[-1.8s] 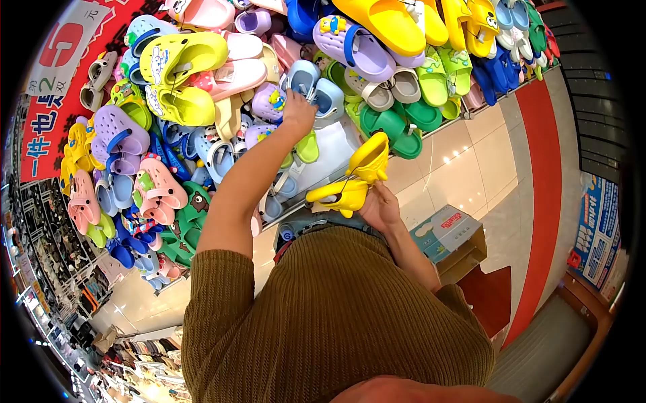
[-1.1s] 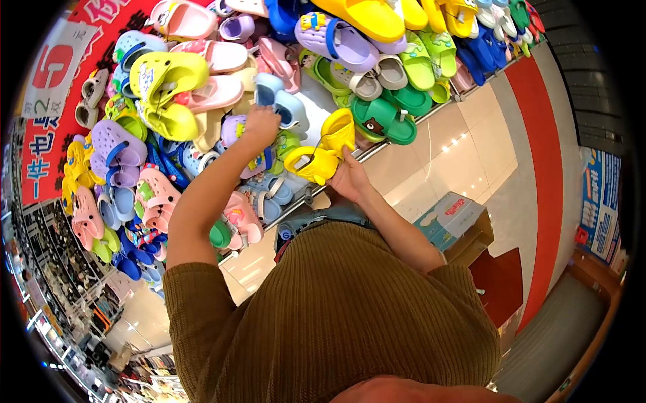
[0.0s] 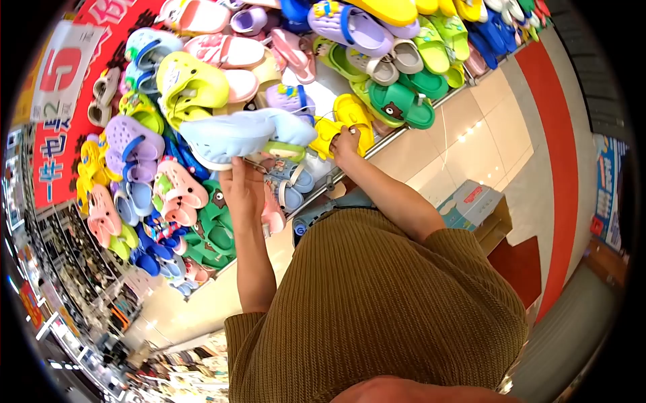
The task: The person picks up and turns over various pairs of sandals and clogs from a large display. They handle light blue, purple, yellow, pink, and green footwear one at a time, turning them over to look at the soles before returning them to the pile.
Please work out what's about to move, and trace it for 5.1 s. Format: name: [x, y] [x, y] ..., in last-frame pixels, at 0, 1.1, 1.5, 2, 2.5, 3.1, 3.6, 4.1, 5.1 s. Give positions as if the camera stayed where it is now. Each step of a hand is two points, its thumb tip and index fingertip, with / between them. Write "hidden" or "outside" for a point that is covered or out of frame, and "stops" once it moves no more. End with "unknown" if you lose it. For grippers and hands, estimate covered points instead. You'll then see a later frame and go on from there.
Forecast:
small yellow slide sandals: [343, 126] [323, 134] stops
light blue clogs with white straps and green charm: [245, 137] [238, 202] [255, 209] [266, 209] [266, 203] [279, 209] [244, 204] [258, 201] [306, 162]
left hand: [232, 157]/[241, 138] [282, 199]/[289, 190] [239, 192]/[234, 182] [251, 193]/[265, 189] [261, 201]/[264, 193] [267, 200]/[276, 193] [249, 195]/[254, 189] [255, 193]/[264, 186] [330, 177]/[305, 161]
right hand: [342, 125]/[347, 124] [287, 166]/[286, 158] [303, 157]/[300, 158] [306, 155]/[302, 155] [303, 163]/[301, 159] [309, 127]/[296, 141] [317, 145]/[303, 163] [317, 148]/[308, 153] [344, 150]/[362, 115]

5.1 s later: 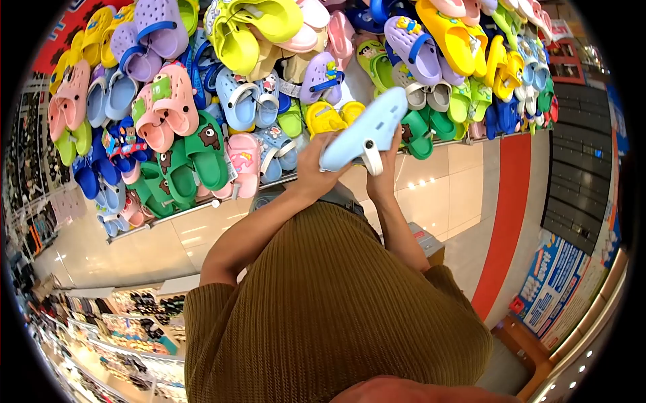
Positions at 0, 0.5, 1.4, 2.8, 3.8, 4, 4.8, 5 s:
light blue clogs with white straps and green charm: [364, 131] [413, 155] [347, 120] [352, 108] stops
purple clogs with blue straps and bear charms: [322, 80] [322, 80] [327, 65] [293, 116] [283, 153] [281, 156] [282, 153] [275, 147]
left hand: [350, 160]/[337, 134] [341, 144]/[328, 131] [314, 74]/[302, 66] [280, 139]/[273, 131] [267, 130]/[267, 132] [264, 127]/[271, 127] [241, 120]/[267, 122] [236, 131]/[250, 126]
right hand: [373, 142]/[394, 122] [421, 146]/[411, 133] [360, 120]/[375, 94] [324, 131]/[325, 123] [305, 150]/[307, 145] [304, 152]/[303, 156] [310, 163]/[315, 156] [308, 159]/[310, 156]

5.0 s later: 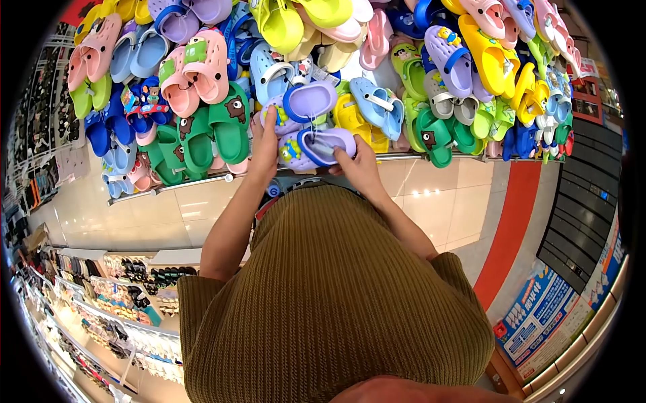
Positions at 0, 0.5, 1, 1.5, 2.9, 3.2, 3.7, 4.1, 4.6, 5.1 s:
purple clogs with blue straps and bear charms: [308, 128] [308, 131] [310, 120] [341, 133] [516, 143] [557, 119] [566, 91] [552, 73] [552, 76] [552, 80]
left hand: [267, 107]/[280, 105] [267, 102]/[284, 106] [307, 118]/[282, 106] [346, 119]/[325, 109] [379, 105]/[361, 81] [375, 98]/[357, 82] [361, 136]/[348, 123] [358, 150]/[346, 137] [331, 159]/[322, 148] [326, 155]/[320, 145]
right hand: [335, 147]/[336, 144] [322, 155]/[319, 149] [324, 138]/[319, 129] [342, 176]/[342, 152] [513, 150]/[514, 149] [559, 127]/[555, 134] [570, 97]/[567, 105] [554, 80]/[557, 89] [550, 86]/[560, 89] [456, 97]/[460, 95]

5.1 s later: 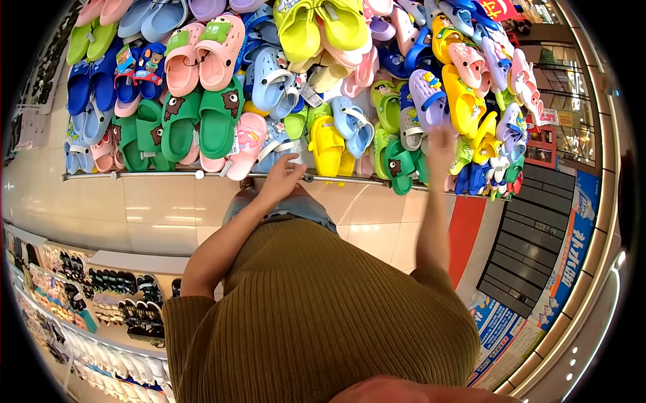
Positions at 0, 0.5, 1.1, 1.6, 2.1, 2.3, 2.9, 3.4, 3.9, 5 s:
light blue clogs with white straps and green charm: [352, 124] [352, 124] [359, 117] [358, 116] [364, 113] stops
small green cartoon slides with white tag: [302, 121] [307, 115] [320, 118] [318, 106] [340, 134] [348, 142] [314, 148] [330, 149] [327, 149] [375, 144]
left hand: [305, 167]/[298, 157] [304, 129]/[300, 120] [309, 122]/[304, 120] [302, 101]/[308, 102] [316, 142]/[311, 137] [325, 153]/[323, 143] [296, 139]/[284, 120] [278, 134]/[290, 140] [288, 144]/[288, 143] [336, 155]/[330, 168]
right hand: [432, 130]/[435, 129] [341, 146]/[358, 121] [353, 148]/[364, 133] [347, 147]/[359, 129] [349, 146]/[363, 125] [360, 134]/[349, 132] [332, 134]/[323, 139] [342, 126]/[328, 124] [335, 141]/[326, 151] [363, 122]/[359, 132]

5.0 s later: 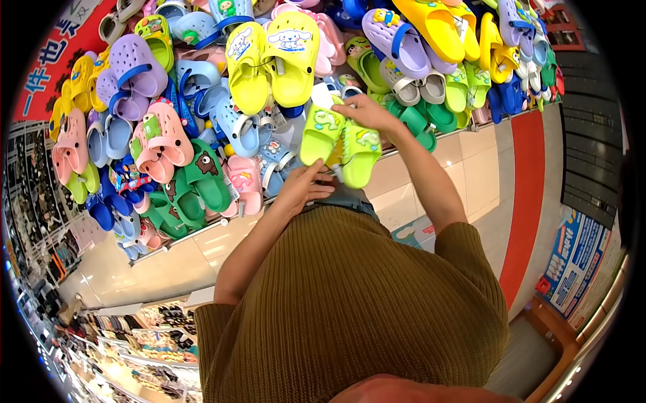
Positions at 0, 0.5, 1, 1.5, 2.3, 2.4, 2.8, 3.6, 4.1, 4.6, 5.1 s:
small green cartoon slides with white tag: [340, 140] [340, 127] [345, 122] stops
lime-yellow clogs with white puppy graphic: [273, 62] [273, 62] [272, 61] [272, 56] [275, 134] [275, 144] [275, 169] [274, 176] [280, 180] [262, 184] [269, 188]
left hand: [319, 160]/[326, 171] [331, 142]/[311, 123] [254, 125]/[248, 123] [251, 102]/[254, 99] [204, 173]/[230, 154] [216, 168]/[237, 159] [224, 165]/[237, 159] [228, 164]/[241, 159] [235, 167]/[252, 163] [231, 177]/[233, 171] [256, 168]/[254, 165]
right hand: [333, 109]/[340, 118] [330, 106]/[336, 95] [282, 89]/[293, 79] [287, 94]/[297, 74] [319, 120]/[320, 111] [313, 135]/[315, 125] [312, 154]/[311, 142] [298, 193]/[304, 173] [296, 206]/[296, 193] [296, 190]/[307, 169] [290, 203]/[296, 169]

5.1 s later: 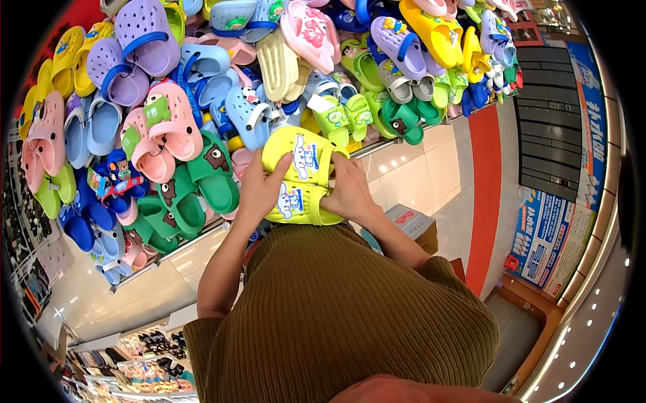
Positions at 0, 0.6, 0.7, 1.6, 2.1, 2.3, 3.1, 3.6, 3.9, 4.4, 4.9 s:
lime-yellow clogs with white puppy graphic: [302, 176] [344, 110] [345, 113] [358, 115] [353, 121] stops
pink slides with bear decoration: [311, 35] [311, 35] [311, 35] [311, 35] [307, 34] [310, 36] [250, 172] [255, 189] [249, 184] [267, 193] [298, 167]
left hand: [289, 156]/[278, 155] [321, 145]/[312, 142] [327, 157]/[316, 150] [358, 132]/[334, 99] [311, 163]/[293, 147] [279, 142]/[255, 122] [208, 196]/[222, 180] [212, 203]/[223, 186] [201, 202]/[216, 190] [218, 205]/[229, 193] [267, 167]/[264, 159]
right hand: [320, 192]/[326, 157] [353, 117]/[367, 108] [354, 120]/[374, 109] [381, 96]/[384, 84] [315, 19]/[308, 18] [325, 31]/[320, 23] [285, 137]/[298, 102] [286, 164]/[277, 173] [279, 152]/[278, 141] [300, 155]/[287, 157] [333, 189]/[320, 184]

